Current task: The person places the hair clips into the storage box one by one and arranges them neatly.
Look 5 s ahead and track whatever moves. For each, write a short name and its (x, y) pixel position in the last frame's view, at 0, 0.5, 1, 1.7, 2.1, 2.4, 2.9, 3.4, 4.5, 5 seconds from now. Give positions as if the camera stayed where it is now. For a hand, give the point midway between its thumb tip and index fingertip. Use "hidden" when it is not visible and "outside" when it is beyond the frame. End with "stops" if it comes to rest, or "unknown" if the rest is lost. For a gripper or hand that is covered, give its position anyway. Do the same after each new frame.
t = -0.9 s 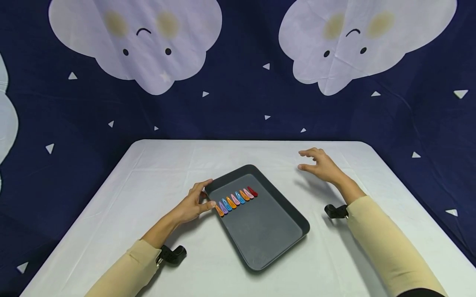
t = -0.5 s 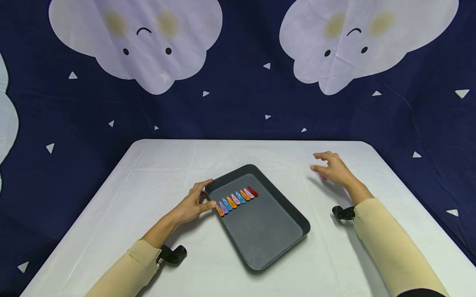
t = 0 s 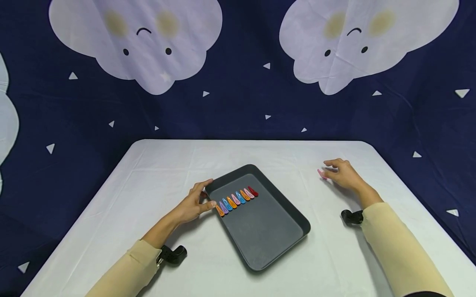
pink hair clip: (322, 175) (322, 175) (323, 174) (322, 174) (320, 173) (311, 169) (290, 165) (273, 165) (256, 183) (257, 187)
right hand: (325, 168) (330, 173) (326, 173) (324, 173) (321, 173) (311, 169) (290, 165) (273, 166) (256, 184) (256, 188)

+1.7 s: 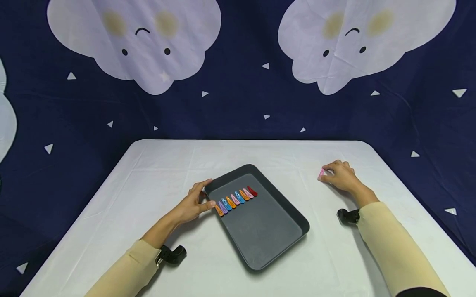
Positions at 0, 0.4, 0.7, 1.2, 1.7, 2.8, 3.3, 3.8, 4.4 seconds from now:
pink hair clip: (321, 173) (319, 173) (310, 169) (289, 165) (272, 165) (255, 182) (256, 187) (257, 188) hidden
right hand: (323, 172) (320, 172) (310, 168) (289, 165) (272, 165) (255, 183) (256, 187) (255, 188) unknown

